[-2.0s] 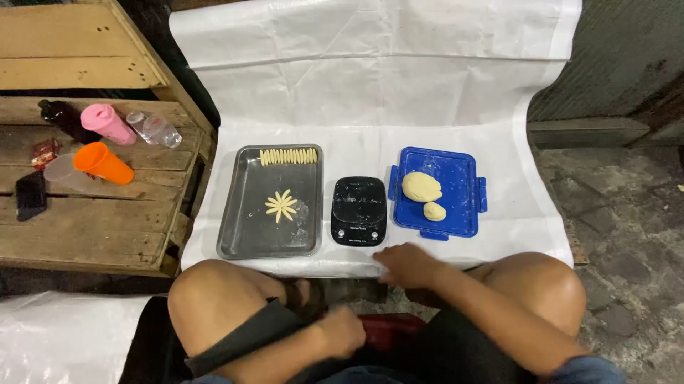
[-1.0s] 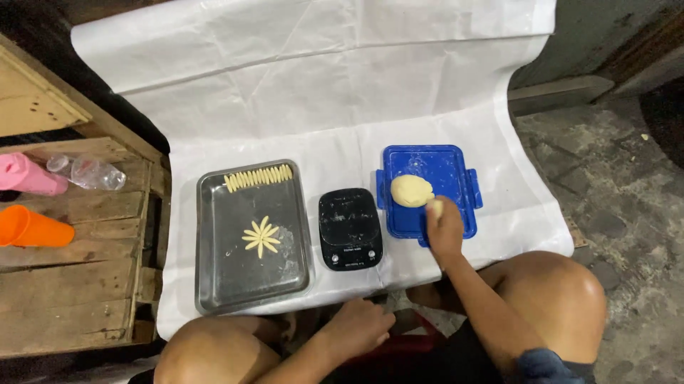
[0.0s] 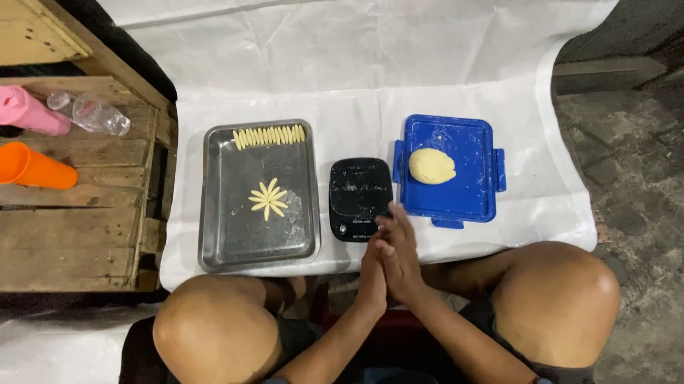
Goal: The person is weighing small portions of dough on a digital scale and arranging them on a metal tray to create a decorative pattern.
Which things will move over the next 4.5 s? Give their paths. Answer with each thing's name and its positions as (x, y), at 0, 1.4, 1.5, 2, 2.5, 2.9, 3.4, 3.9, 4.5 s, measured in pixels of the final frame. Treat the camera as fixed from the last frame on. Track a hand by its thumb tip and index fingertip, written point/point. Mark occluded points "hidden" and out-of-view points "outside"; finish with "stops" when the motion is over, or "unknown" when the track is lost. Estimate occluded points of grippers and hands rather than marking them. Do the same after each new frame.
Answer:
small dough lump: hidden (372, 261) (368, 274) (336, 245) (351, 259) (356, 261) (366, 268) (375, 274) hidden
small dough piece: hidden hidden hidden (413, 217) (363, 193) stops
left hand: (383, 239)/(393, 226) (388, 274)/(380, 266) (383, 273)/(374, 275) (335, 254)/(329, 258) (351, 266)/(345, 261) (357, 268)/(352, 262) (361, 273)/(358, 268) (375, 273)/(368, 277) (368, 282)/(365, 287)
right hand: (388, 242)/(379, 223) (381, 255)/(382, 249) (377, 259)/(377, 258) (412, 223)/(413, 217) (373, 195)/(373, 186) (378, 263)/(370, 242) (375, 265)/(372, 262) (378, 196)/(379, 197) (367, 192)/(368, 190)

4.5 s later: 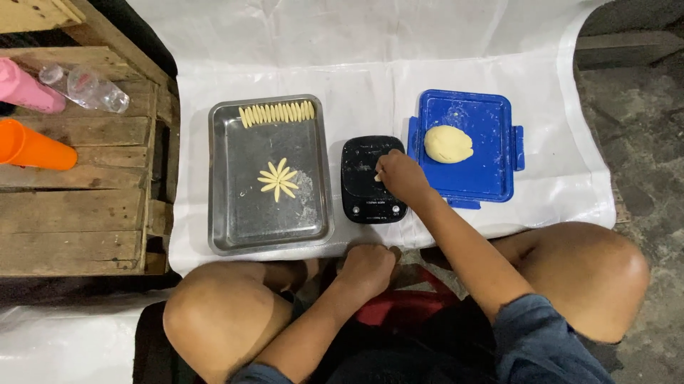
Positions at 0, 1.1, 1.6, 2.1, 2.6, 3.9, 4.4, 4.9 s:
left hand: (386, 264)/(382, 269) (425, 205)/(446, 214) (402, 236)/(409, 221) (403, 273)/(419, 245) (404, 275)/(414, 240) (377, 221)/(405, 222) (393, 271)/(405, 230) (355, 238)/(392, 210)
right hand: (381, 173)/(382, 170) (445, 222)/(441, 214) (417, 261)/(426, 199) (430, 301)/(443, 227) (416, 299)/(416, 228) (379, 288)/(385, 225) (384, 305)/(390, 240) (389, 318)/(397, 238)

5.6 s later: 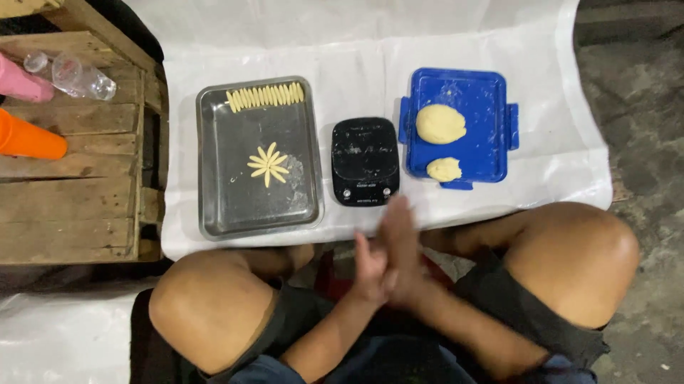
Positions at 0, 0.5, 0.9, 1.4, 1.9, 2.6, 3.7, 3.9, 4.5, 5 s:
small dough piece: hidden hidden hidden (377, 229) hidden hidden (326, 213) (292, 180) (239, 130) (230, 113)
left hand: (345, 229)/(375, 197) (367, 234)/(397, 209) (358, 219)/(412, 210) (333, 206)/(392, 192) (341, 200)/(387, 192) (330, 203)/(377, 186) (317, 201)/(324, 193) (291, 189)/(292, 170) (216, 133)/(215, 129) (252, 123)/(239, 136)
right hand: (393, 271)/(400, 205) (400, 252)/(403, 200) (390, 289)/(398, 203) (407, 259)/(413, 182) (354, 291)/(354, 220) (356, 287)/(354, 223) (411, 208)/(418, 171) (409, 190)/(429, 161) (397, 190)/(420, 165) (397, 189)/(419, 164)

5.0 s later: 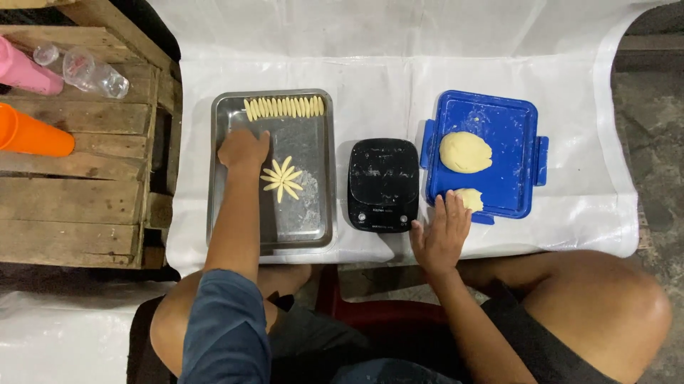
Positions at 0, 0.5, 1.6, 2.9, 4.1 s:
small dough lump: (467, 199) (467, 199) (467, 199) (449, 223) (351, 229)
small dough piece: (244, 124) (235, 105) (245, 105) (241, 114) (241, 114)
left hand: (265, 135)/(250, 147) (237, 112)/(235, 115) (242, 118)/(240, 113) (422, 286)/(404, 263) (341, 213)/(348, 217)
right hand: (412, 220)/(438, 197) (412, 217)/(435, 196) (412, 217)/(433, 197) (447, 230)/(454, 216) (422, 202)/(418, 198)

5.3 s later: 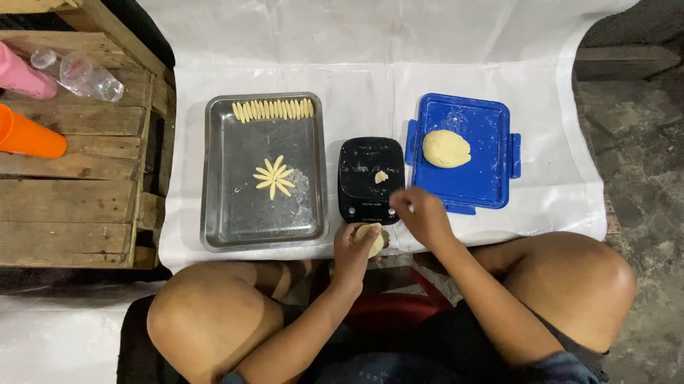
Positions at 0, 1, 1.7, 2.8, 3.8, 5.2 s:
small dough lump: (371, 240) (360, 229) (359, 226) (354, 227) (364, 245) (380, 237)
small dough piece: (381, 176) (380, 182) (382, 185) hidden (361, 191) (299, 229)
left hand: (375, 225)/(371, 227) (361, 214)/(359, 217) (375, 224)/(363, 220) (362, 217)/(352, 215) (377, 235)/(370, 234) (390, 235)/(382, 231)
right hand: (394, 203)/(390, 200) (382, 187)/(382, 178) (374, 230)/(374, 225) (378, 190)/(378, 189) (363, 189)/(357, 179) (390, 243)/(393, 238)

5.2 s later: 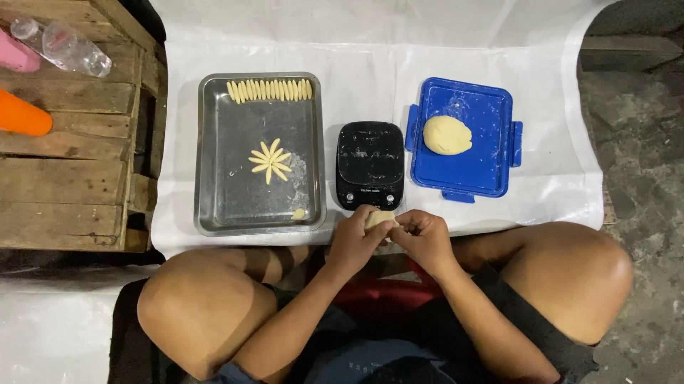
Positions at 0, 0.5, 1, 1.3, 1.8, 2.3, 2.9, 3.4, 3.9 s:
small dough lump: (379, 222) (322, 190) (319, 192) (334, 197) (344, 196) (319, 188) (398, 254) (389, 237) (379, 220)
small dough piece: hidden (396, 175) (371, 163) (370, 166) (365, 200) (378, 176) (374, 167) (297, 196) (300, 187)
left hand: (390, 221)/(381, 217) (326, 182)/(322, 188) (320, 179)/(319, 186) (330, 183)/(332, 187) (359, 193)/(351, 192) (331, 184)/(324, 183) (398, 261)/(396, 247) (395, 263)/(389, 250) (376, 221)/(380, 210)
right hand: (390, 229)/(393, 223) (392, 179)/(393, 172) (386, 159)/(386, 155) (371, 170)/(372, 162) (363, 204)/(359, 199) (375, 177)/(375, 172) (373, 172)/(374, 165) (302, 195)/(302, 193) (395, 231)/(391, 215)

